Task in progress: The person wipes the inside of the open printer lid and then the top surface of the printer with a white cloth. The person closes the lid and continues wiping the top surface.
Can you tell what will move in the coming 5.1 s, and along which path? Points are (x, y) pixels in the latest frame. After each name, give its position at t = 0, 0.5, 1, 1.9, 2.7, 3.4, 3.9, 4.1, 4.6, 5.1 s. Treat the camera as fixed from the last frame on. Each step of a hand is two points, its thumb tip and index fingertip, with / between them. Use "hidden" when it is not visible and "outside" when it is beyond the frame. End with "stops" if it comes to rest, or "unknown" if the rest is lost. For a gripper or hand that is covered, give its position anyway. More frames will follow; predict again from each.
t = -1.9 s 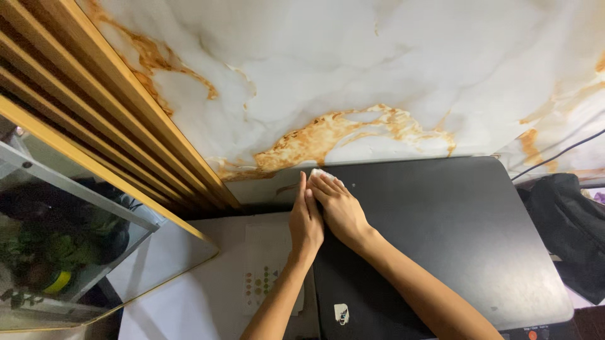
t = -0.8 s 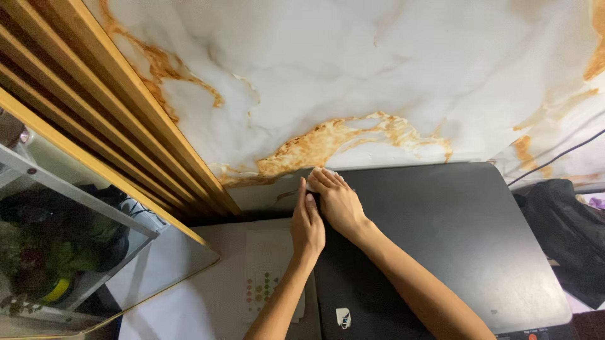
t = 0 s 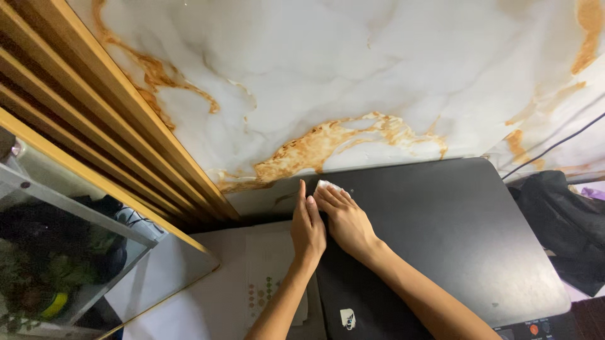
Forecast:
small white cleaning cloth: (328, 188) (322, 179) (323, 178) (356, 171) (321, 182) (340, 174) (347, 175) (350, 178) stops
right hand: (328, 213)/(317, 192) (312, 201)/(311, 183) (314, 197)/(312, 184) (357, 175)/(354, 168) (322, 202)/(305, 187) (339, 188)/(327, 174) (342, 188)/(334, 172) (343, 190)/(337, 174) stops

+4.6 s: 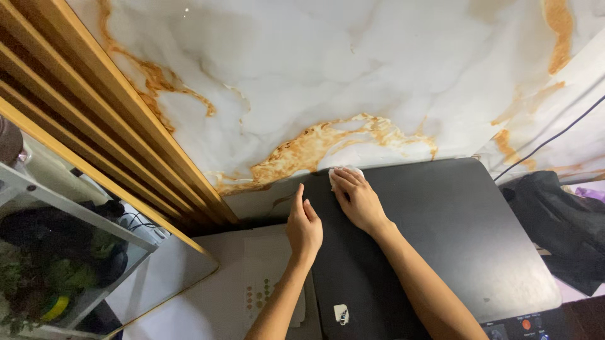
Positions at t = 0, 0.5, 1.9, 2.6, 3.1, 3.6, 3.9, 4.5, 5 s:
small white cleaning cloth: (345, 176) (348, 176) (416, 177) (404, 175) (368, 178) (355, 177) (358, 182) (392, 179) (425, 179)
left hand: (307, 201)/(300, 185) (310, 200)/(302, 185) (334, 194)/(318, 179) (319, 202)/(320, 182) (323, 203)/(320, 182) (323, 203)/(321, 182) (324, 204)/(320, 183) (362, 197)/(352, 178) (404, 194)/(391, 178)
right hand: (334, 189)/(331, 172) (335, 187)/(334, 172) (408, 186)/(410, 166) (393, 183)/(401, 165) (356, 188)/(364, 168) (343, 194)/(342, 172) (348, 197)/(345, 173) (382, 194)/(379, 171) (414, 192)/(412, 168)

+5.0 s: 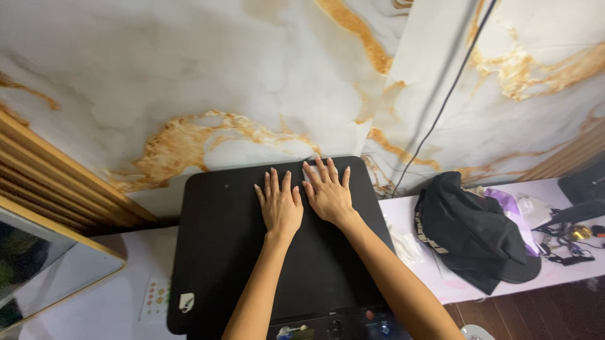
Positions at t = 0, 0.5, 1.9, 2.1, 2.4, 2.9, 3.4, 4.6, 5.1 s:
small white cleaning cloth: (318, 173) (349, 168) (362, 203) (363, 201) (356, 189) (349, 169) (353, 177) (356, 192) (348, 172)
left hand: (296, 187)/(287, 172) (315, 181)/(304, 166) stops
right hand: (305, 185)/(306, 163) (346, 174)/(344, 157) (357, 211)/(355, 193) (357, 213)/(355, 190) (352, 195)/(351, 174) (342, 174)/(346, 154) (345, 185)/(350, 165) (348, 200)/(350, 177) (341, 179)/(343, 159)

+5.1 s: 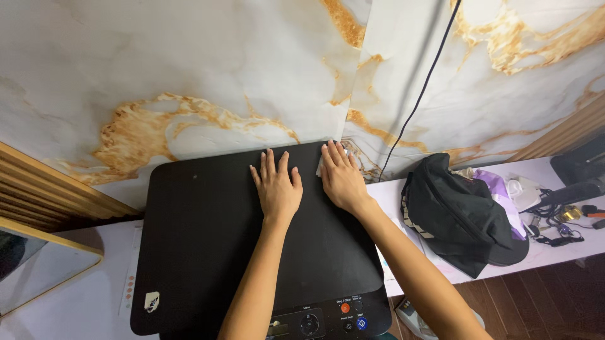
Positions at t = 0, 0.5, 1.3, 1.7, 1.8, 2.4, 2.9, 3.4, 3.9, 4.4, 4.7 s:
small white cleaning cloth: (332, 161) (330, 158) (340, 188) (344, 206) (341, 203) (339, 161) (331, 147) (303, 150) (284, 156) (300, 164) (305, 167)
left hand: (295, 169)/(284, 153) (295, 169)/(284, 154) (294, 169)/(284, 154) (295, 169)/(285, 154) (295, 170)/(284, 155) (295, 169)/(284, 154) (287, 170)/(281, 157) (273, 170)/(273, 158) (271, 176)/(270, 155) (273, 174)/(273, 162) (291, 176)/(283, 162)
right hand: (323, 168)/(326, 147) (322, 164)/(326, 143) (331, 196)/(333, 172) (347, 223)/(336, 194) (345, 218)/(337, 196) (341, 180)/(329, 162) (334, 164)/(322, 146) (305, 172)/(292, 150) (276, 176)/(273, 155) (296, 173)/(291, 153) (320, 157)/(316, 151)

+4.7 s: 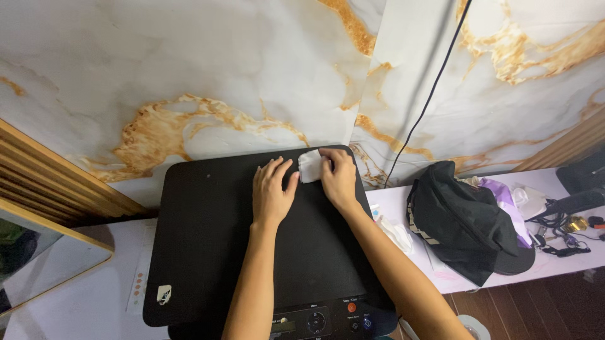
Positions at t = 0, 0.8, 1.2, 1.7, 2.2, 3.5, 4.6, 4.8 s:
small white cleaning cloth: (310, 166) (304, 167) (309, 166) (306, 172) (305, 171) (339, 158) (291, 167) (276, 168)
left hand: (297, 174)/(289, 161) (295, 169)/(290, 147) (304, 172)/(292, 147) (292, 173)/(293, 162) (307, 177)/(309, 160) (355, 169)/(349, 145) (307, 168)/(296, 148) (290, 168)/(278, 149)
right hand: (325, 158)/(321, 152) (313, 156)/(315, 147) (315, 154)/(314, 158) (322, 155)/(330, 142) (335, 149)/(334, 142) (370, 160)/(375, 150) (352, 177)/(358, 159) (344, 186)/(359, 161)

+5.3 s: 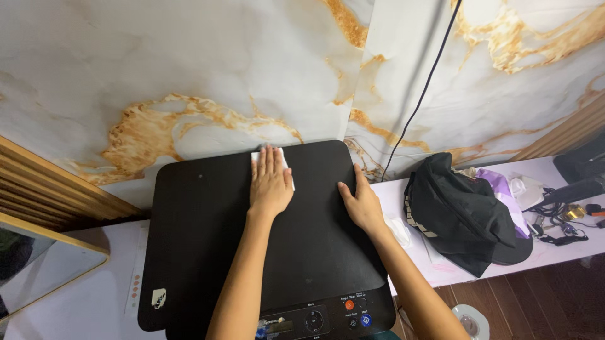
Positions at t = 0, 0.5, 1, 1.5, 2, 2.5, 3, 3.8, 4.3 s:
small white cleaning cloth: (271, 166) (300, 163) (332, 159) (332, 160) (308, 162) (268, 167) (264, 170) (321, 169) (342, 166)
left hand: (287, 168)/(274, 148) (317, 166)/(305, 145) (349, 166)/(339, 144) (350, 167)/(340, 145) (325, 166)/(314, 144) (284, 170)/(270, 150) (284, 173)/(268, 153) (341, 175)/(329, 152) (359, 180)/(353, 152)
right hand: (342, 187)/(359, 166) (345, 184)/(358, 164) (356, 185)/(357, 166) (358, 182)/(357, 166) (358, 182)/(357, 166) (359, 183)/(358, 168) (362, 174)/(358, 170) (363, 173)/(358, 170) (367, 173)/(354, 178)

